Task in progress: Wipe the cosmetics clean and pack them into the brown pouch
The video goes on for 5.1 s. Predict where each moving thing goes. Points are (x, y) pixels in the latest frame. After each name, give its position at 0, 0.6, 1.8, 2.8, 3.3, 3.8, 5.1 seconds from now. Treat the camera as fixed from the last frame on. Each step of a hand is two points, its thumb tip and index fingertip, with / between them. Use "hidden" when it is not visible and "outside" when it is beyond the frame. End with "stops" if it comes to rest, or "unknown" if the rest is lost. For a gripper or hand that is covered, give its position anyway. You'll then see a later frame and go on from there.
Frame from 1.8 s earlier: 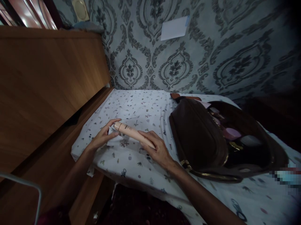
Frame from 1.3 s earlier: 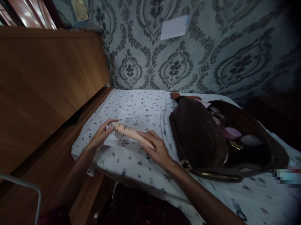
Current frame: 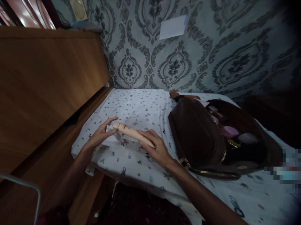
beige cosmetic tube: (133, 134) (134, 137) (137, 131) (138, 135) (140, 135) stops
white wipe: (111, 137) (113, 137) (119, 128) (124, 130) (124, 130) (124, 130) (127, 132)
left hand: (117, 128)/(118, 121) (117, 125)/(119, 123) (124, 114)/(123, 114) (128, 115)/(129, 116) (129, 116)/(131, 114) (128, 115)/(128, 116) (139, 109)/(132, 112)
right hand: (141, 142)/(136, 130) (143, 136)/(136, 137) (143, 141)/(141, 134) (140, 141)/(138, 132) (144, 139)/(139, 138) (146, 136)/(140, 136) (141, 141)/(134, 143)

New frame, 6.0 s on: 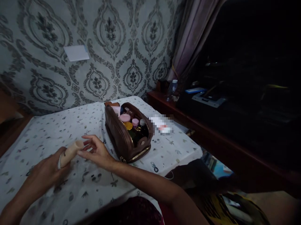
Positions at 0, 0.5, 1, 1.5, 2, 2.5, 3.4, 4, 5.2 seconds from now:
beige cosmetic tube: (69, 154) (83, 164) (81, 168) (112, 158) (140, 135) (141, 118) (134, 117) (128, 119) (128, 120)
white wipe: (60, 162) (77, 168) (63, 169) hidden hidden hidden (49, 149) stops
left hand: (72, 162)/(68, 154) (77, 166)/(79, 163) (65, 169)/(69, 162) (57, 159)/(50, 173) (56, 137)/(50, 134) (70, 135)/(71, 134) (82, 144)/(85, 146) (84, 146)/(85, 147) (111, 107)/(111, 103)
right hand: (73, 157)/(80, 140) (75, 174)/(78, 162) (94, 175)/(94, 174) (130, 170)/(130, 162) (154, 151)/(165, 144) (149, 128)/(154, 128) (137, 122)/(143, 129) (130, 127)/(134, 127) (139, 104)/(130, 109)

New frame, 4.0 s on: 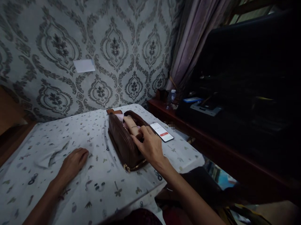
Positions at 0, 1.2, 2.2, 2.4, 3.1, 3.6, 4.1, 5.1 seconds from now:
brown leather pouch: (129, 141) (135, 141) (135, 141) (135, 141) (134, 142) (136, 139) (136, 139) (138, 137)
left hand: (88, 153)/(88, 154) (115, 115)/(115, 111) (127, 116)/(126, 117) (127, 116)/(127, 115) (114, 106)/(118, 111) unknown
right hand: (134, 134)/(138, 134) (142, 113)/(134, 117) (136, 118)/(132, 114) (133, 116)/(130, 112) unknown

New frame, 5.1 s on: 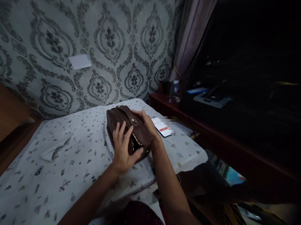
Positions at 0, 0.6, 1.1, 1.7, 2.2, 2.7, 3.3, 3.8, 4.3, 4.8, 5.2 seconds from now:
brown leather pouch: (129, 133) (128, 132) (129, 133) (126, 132) (126, 133) (129, 136) stops
left hand: (139, 144)/(133, 126) (143, 146)/(138, 129) (135, 143)/(137, 130) (137, 145)/(136, 130) (118, 127)/(116, 114) (106, 111)/(106, 111) (114, 107)/(114, 111) (113, 107)/(112, 107) (111, 103)/(112, 107) (123, 102)/(122, 103) (125, 103)/(125, 103)
right hand: (142, 109)/(130, 110) (144, 114)/(132, 115) (146, 122)/(135, 118) (137, 135)/(134, 123) (131, 141)/(132, 124) (113, 115)/(118, 103) (111, 116)/(112, 108) (109, 116)/(111, 110) (109, 116)/(110, 109) (110, 116)/(111, 110) (109, 116)/(115, 109)

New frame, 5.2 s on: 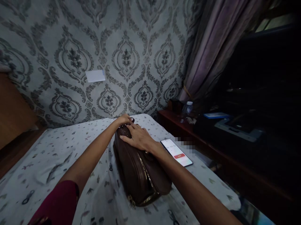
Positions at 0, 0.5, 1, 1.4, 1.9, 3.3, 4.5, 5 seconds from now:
left hand: (135, 120)/(134, 120) (134, 119)/(131, 120) (124, 124)/(121, 126) (124, 120)/(122, 124) (130, 121)/(131, 120) stops
right hand: (120, 136)/(126, 127) (120, 137)/(125, 128) (120, 137)/(123, 126) (120, 138)/(122, 129) (120, 138)/(123, 129) (123, 141)/(126, 130) (121, 144)/(124, 132) (122, 143)/(125, 132)

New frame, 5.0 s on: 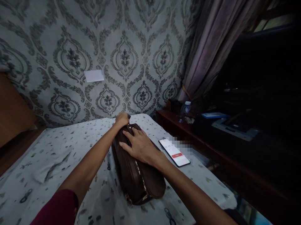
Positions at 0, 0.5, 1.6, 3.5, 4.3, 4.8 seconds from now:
left hand: (129, 120)/(128, 119) (132, 119)/(131, 120) (123, 122)/(120, 126) unknown
right hand: (120, 143)/(123, 131) (119, 143)/(122, 132) (119, 143)/(122, 133) (126, 148)/(127, 135) (126, 149)/(126, 136) (128, 149)/(128, 137)

